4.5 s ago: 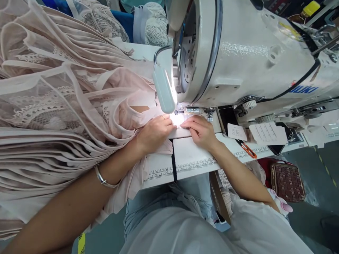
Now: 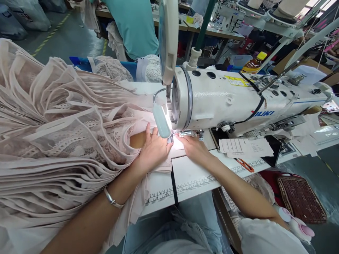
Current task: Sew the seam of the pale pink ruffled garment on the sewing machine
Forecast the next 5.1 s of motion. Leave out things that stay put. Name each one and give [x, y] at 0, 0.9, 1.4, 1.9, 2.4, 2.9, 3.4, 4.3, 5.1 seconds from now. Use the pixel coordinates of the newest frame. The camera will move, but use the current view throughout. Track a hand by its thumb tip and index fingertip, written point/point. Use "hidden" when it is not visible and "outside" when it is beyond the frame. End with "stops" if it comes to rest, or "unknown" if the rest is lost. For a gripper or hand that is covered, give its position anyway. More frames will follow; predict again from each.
pale pink lace garment: [136, 126] [134, 128] [144, 133] [134, 134] [135, 132] [137, 132] [142, 132] stops
white care label: hidden hidden hidden hidden hidden hidden [227, 145] [183, 144] [178, 144]
left hand: [171, 141]/[169, 137] [157, 132]/[161, 131] [162, 155]/[159, 161] [153, 153]/[159, 153] [156, 151]/[157, 151] [163, 155]/[169, 145] [163, 150]/[170, 144] [164, 154]/[173, 146] [164, 151]/[176, 144]
right hand: [186, 143]/[174, 137] [188, 141]/[178, 136] [169, 159]/[171, 154] [173, 151]/[169, 155] [167, 164]/[169, 156] [186, 153]/[181, 154] [228, 150]/[224, 146] [188, 140]/[183, 139] [181, 141]/[181, 145]

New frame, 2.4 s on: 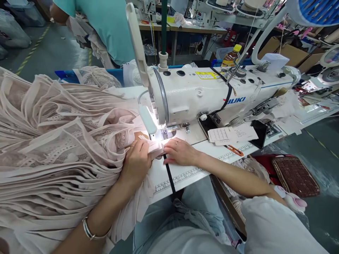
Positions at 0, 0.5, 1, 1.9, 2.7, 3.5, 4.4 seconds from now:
pale pink lace garment: [127, 134] [129, 134] [135, 133] [132, 134] [134, 135] [132, 138] [131, 137]
white care label: hidden hidden [216, 135] [175, 140] [170, 140] [169, 144] [171, 142]
left hand: [149, 148]/[151, 148] [157, 152]/[162, 142] [156, 147]/[163, 141] [158, 150]/[166, 143] [158, 148]/[168, 140] [161, 148]/[167, 145] [165, 147]/[170, 140]
right hand: [162, 160]/[163, 152] [179, 147]/[175, 149] [217, 139]/[213, 136] [180, 135]/[176, 135] [173, 137]/[174, 140] [173, 143]/[168, 142] [177, 138]/[165, 135]

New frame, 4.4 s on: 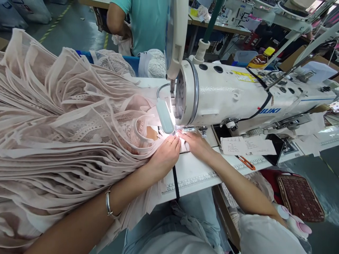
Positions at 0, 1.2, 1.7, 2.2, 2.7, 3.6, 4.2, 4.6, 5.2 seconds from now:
pale pink lace garment: [140, 131] [140, 127] [144, 125] [143, 125] [144, 125] [143, 125] [143, 123] [143, 124] [144, 118]
left hand: [174, 147]/[179, 141] [174, 145]/[179, 137] [169, 140]/[170, 142] [172, 142]/[175, 142] [170, 144]/[175, 146] [167, 141]/[173, 141] [167, 136]/[169, 141] [165, 139]/[167, 143] [166, 132]/[165, 136]
right hand: [187, 140]/[174, 134] [184, 138]/[176, 136] [189, 143]/[175, 140] [191, 140]/[179, 141] [187, 144]/[177, 146] [188, 142]/[176, 142] [190, 142]/[175, 136] [188, 140]/[178, 137] [190, 140]/[180, 136]

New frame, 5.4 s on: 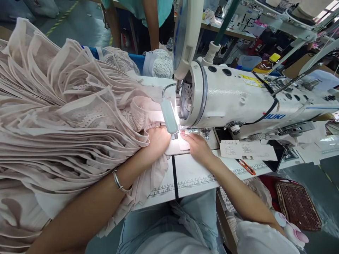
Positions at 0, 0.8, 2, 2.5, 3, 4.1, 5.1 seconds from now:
pale pink lace garment: [146, 116] [147, 116] [145, 121] [149, 123] stops
white care label: hidden hidden hidden [229, 148] [229, 148] [183, 148] [179, 139]
left hand: [168, 132]/[168, 134] [163, 132]/[164, 137] [169, 146]/[167, 151] [165, 144]/[164, 152] [169, 148]/[171, 150] [177, 160]/[177, 162] [166, 145]/[178, 139]
right hand: [192, 141]/[180, 135] [188, 141]/[180, 134] [192, 139]/[183, 138] [197, 153]/[194, 143] [230, 151]/[224, 146] [187, 149]/[185, 147] [183, 138]/[183, 142]

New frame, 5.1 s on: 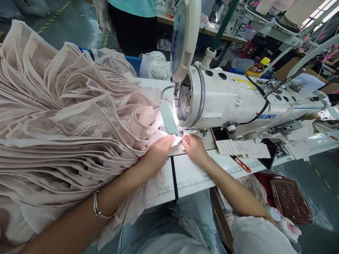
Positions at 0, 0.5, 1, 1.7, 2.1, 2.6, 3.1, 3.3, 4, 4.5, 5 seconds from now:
left hand: [165, 147]/[176, 140] [170, 153]/[179, 146] [172, 150]/[174, 152] [175, 149]/[181, 143] [174, 148]/[180, 141] [173, 147]/[179, 139] [168, 142]/[172, 142] [168, 140]/[172, 140] [174, 145]/[175, 146] [170, 144]/[171, 148] [169, 144]/[172, 146]
right hand: [181, 139]/[182, 143] [182, 139]/[181, 142] [184, 143]/[175, 140] [188, 141]/[174, 135] [187, 142]/[174, 135] [187, 142]/[175, 136] [187, 143]/[177, 140] [188, 145]/[175, 141] [189, 142]/[179, 144] [189, 143]/[178, 145] [187, 147]/[177, 149]

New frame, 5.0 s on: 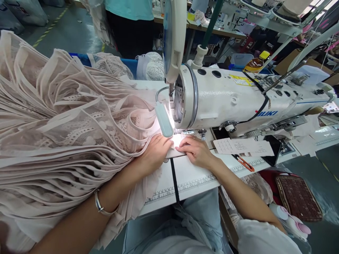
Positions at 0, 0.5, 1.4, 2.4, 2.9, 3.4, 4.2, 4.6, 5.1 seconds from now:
pale pink lace garment: [144, 126] [144, 124] [144, 121] [144, 121] [143, 118] [144, 118] [141, 119] [142, 117] [140, 120]
left hand: [168, 146]/[172, 148] [165, 144]/[172, 146] [167, 137]/[172, 135] [161, 140]/[164, 139] [166, 137]/[166, 137] [166, 138]/[165, 139] [164, 136]/[163, 140] [163, 137]/[162, 140] [157, 139]/[158, 139]
right hand: [187, 147]/[176, 150] [187, 145]/[176, 147] [189, 144]/[174, 139] [188, 141]/[178, 140] [191, 143]/[178, 135] [190, 143]/[177, 135] [180, 142]/[176, 135] [179, 142]/[176, 136] [191, 142]/[180, 141]

